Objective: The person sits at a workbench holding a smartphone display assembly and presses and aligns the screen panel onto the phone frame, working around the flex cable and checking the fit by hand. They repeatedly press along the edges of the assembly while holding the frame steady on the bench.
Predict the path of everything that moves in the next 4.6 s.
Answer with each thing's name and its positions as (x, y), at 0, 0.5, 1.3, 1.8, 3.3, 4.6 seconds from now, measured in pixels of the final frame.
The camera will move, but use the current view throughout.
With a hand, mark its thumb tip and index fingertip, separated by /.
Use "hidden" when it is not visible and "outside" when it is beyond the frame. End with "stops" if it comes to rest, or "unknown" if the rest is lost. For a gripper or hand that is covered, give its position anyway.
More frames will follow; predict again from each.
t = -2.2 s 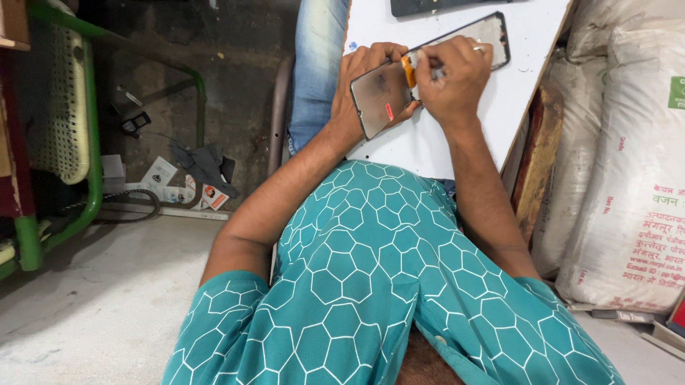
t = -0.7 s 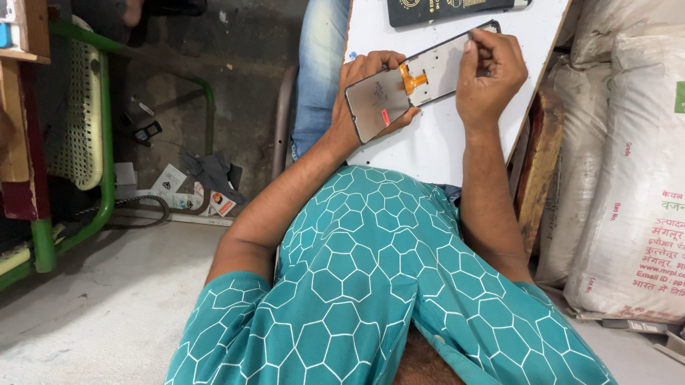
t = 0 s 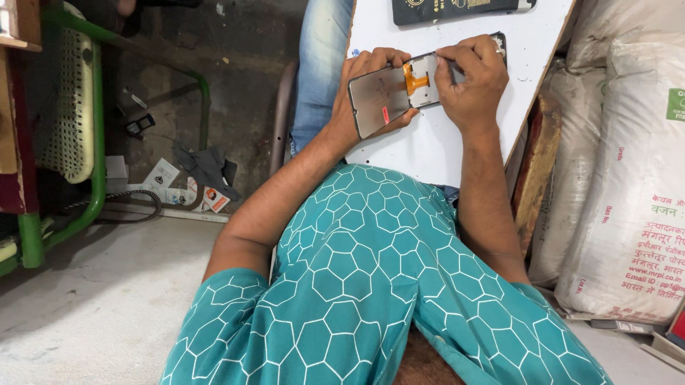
small metal scraper blade: (454, 70) hidden hidden hidden (446, 70) (441, 76)
left hand: (416, 115)/(402, 63) (417, 114)/(403, 63) (413, 115)/(400, 64) (409, 117)/(394, 70) (415, 116)/(402, 63) (414, 118)/(400, 84)
right hand: (440, 57)/(441, 54) (446, 51)/(440, 51) (442, 54)/(436, 57) (434, 56)/(429, 58) (433, 64)/(436, 63) (426, 67)/(431, 70)

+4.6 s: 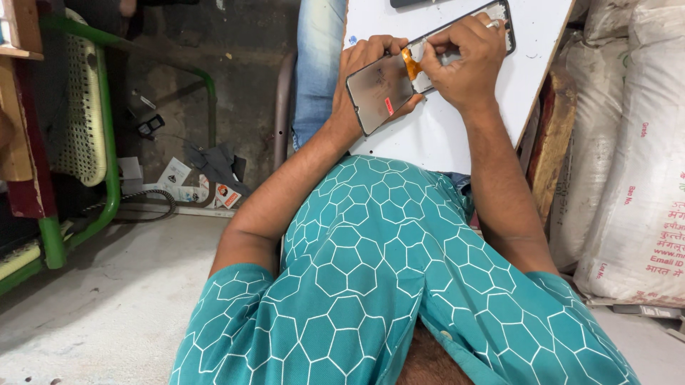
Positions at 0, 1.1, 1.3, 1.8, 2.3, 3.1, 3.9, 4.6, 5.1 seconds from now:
small metal scraper blade: (447, 56) (482, 44) (497, 37) (493, 36) (449, 57) (479, 36) (456, 51) (441, 59) (439, 57)
left hand: (420, 102)/(403, 66) (423, 98)/(402, 47) (424, 97)/(401, 49) (424, 98)/(403, 47) (422, 101)/(404, 50) (427, 97)/(405, 48) (423, 97)/(408, 48) (421, 99)/(406, 69) (421, 95)/(407, 67)
right hand: (430, 47)/(436, 50) (470, 24)/(470, 15) (487, 21)/(489, 12) (479, 23)/(481, 18) (432, 44)/(437, 44) (467, 24)/(470, 26) (441, 36)/(445, 40) (426, 48)/(429, 47) (423, 45)/(432, 48)

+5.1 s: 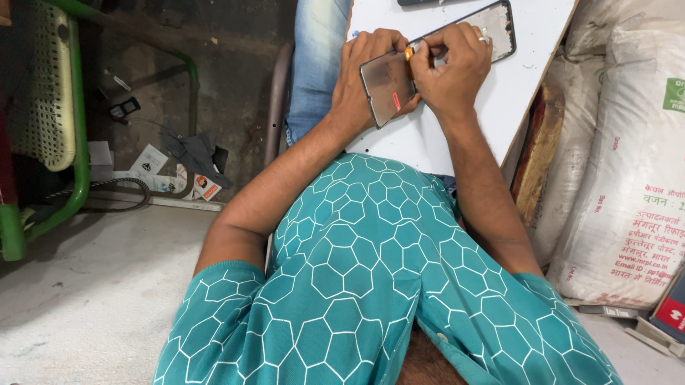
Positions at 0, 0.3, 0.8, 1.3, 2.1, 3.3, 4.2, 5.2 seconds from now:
small metal scraper blade: (437, 60) (435, 59) (436, 60) (423, 66) (463, 46) (463, 55) (477, 44) (491, 27)
left hand: (418, 97)/(406, 67) (418, 97)/(403, 62) (418, 95)/(404, 63) (413, 90)/(401, 65) (423, 98)/(402, 47) (418, 100)/(401, 50) (421, 98)/(402, 48) (420, 94)/(405, 45)
right hand: (422, 46)/(430, 50) (425, 44)/(432, 50) (424, 45)/(430, 50) (411, 54)/(417, 59) (455, 30)/(459, 36) (452, 35)/(456, 34) (466, 27)/(470, 30) (483, 6)/(487, 12)

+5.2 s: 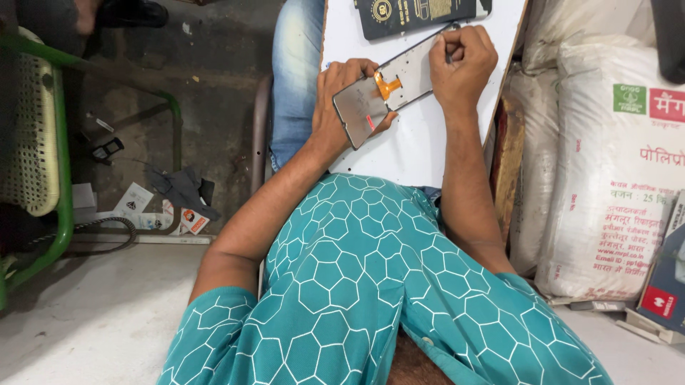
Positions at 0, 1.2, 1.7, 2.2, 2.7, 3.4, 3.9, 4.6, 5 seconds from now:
small metal scraper blade: (448, 53) (441, 74) (442, 73) (460, 65) (439, 73) (467, 54) (474, 29) (463, 41) (459, 44)
right hand: (439, 36)/(444, 40) (429, 63)/(432, 62) (433, 60)/(436, 60) (453, 50)/(454, 47) (426, 60)/(429, 61) (462, 40)/(464, 42) (475, 33)/(477, 32) (472, 35)/(467, 34) (469, 37)/(465, 37)

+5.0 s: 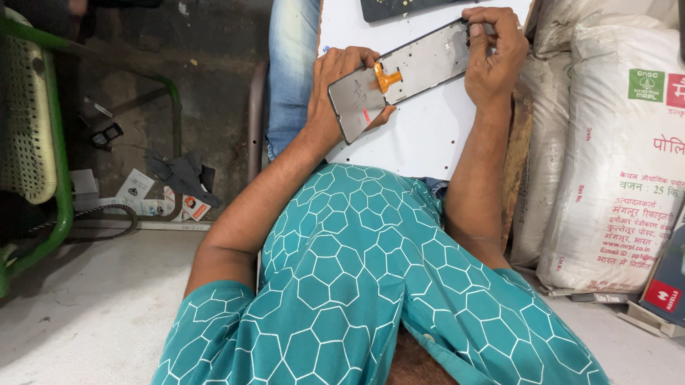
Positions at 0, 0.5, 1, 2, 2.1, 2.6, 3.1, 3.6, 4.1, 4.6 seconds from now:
phone screen panel with orange flex cable: (356, 104) (355, 102) (351, 104) (352, 103) (352, 103) (349, 104) (347, 106) (344, 107) (339, 88) (344, 85)
black phone frame with silver inner plate: (425, 62) (421, 66) (423, 64) (423, 65) (423, 66) (425, 65) (426, 64) (424, 57) (417, 46) (418, 46)
small metal scraper blade: (467, 26) (475, 21) (483, 16) (470, 15) (467, 16) (494, 5) (500, 14) (484, 31) (476, 43) (472, 39)
left hand: (392, 109)/(373, 64) (390, 110)/(372, 66) (390, 111)/(370, 67) (390, 111)/(370, 70) (389, 111)/(370, 70) (389, 111)/(369, 69) (389, 112)/(370, 67) (385, 106)/(366, 58) (380, 94)/(360, 50) (381, 94)/(363, 48)
right hand: (478, 18)/(473, 19) (470, 29)/(464, 23) (490, 13)/(487, 13) (467, 30)/(463, 24) (464, 30)/(462, 25) (492, 18)/(487, 9) (500, 17)/(504, 9) (489, 37)/(496, 19) (481, 46)/(481, 41) (476, 44)/(474, 41)

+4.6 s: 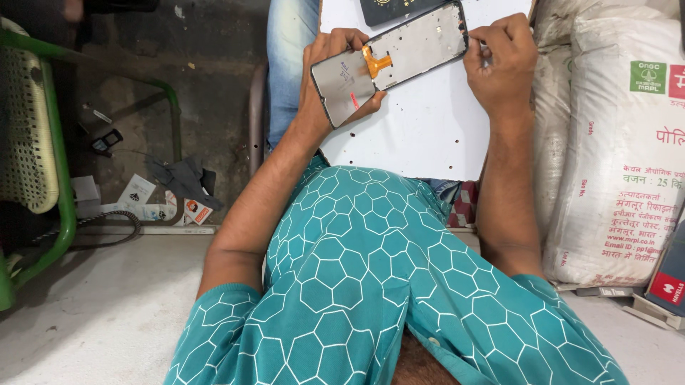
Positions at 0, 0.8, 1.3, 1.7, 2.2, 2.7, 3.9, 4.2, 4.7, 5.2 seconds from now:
phone screen panel with orange flex cable: (344, 87) (350, 88) (349, 86) (351, 85) (350, 86) (346, 100) (346, 104) (347, 102) (350, 116) (348, 116)
small metal scraper blade: (471, 36) (479, 66) (479, 58) (476, 44) (474, 41) (489, 58) (477, 73) (476, 50) (478, 74) (481, 62)
left hand: (381, 94)/(362, 49) (384, 97)/(366, 52) (384, 98)/(367, 50) (387, 96)/(369, 50) (385, 97)/(367, 50) (383, 96)/(365, 51) (385, 100)/(369, 43) (384, 101)/(370, 43) (388, 100)/(377, 46) (387, 100)/(375, 51)
right hand: (476, 41)/(474, 39) (476, 62)/(476, 56) (478, 62)/(477, 54) (479, 51)/(477, 42) (480, 51)/(477, 41) (492, 61)/(489, 53) (475, 65)/(478, 62) (477, 54)/(479, 51) (476, 70)/(479, 69) (486, 65)/(482, 60)

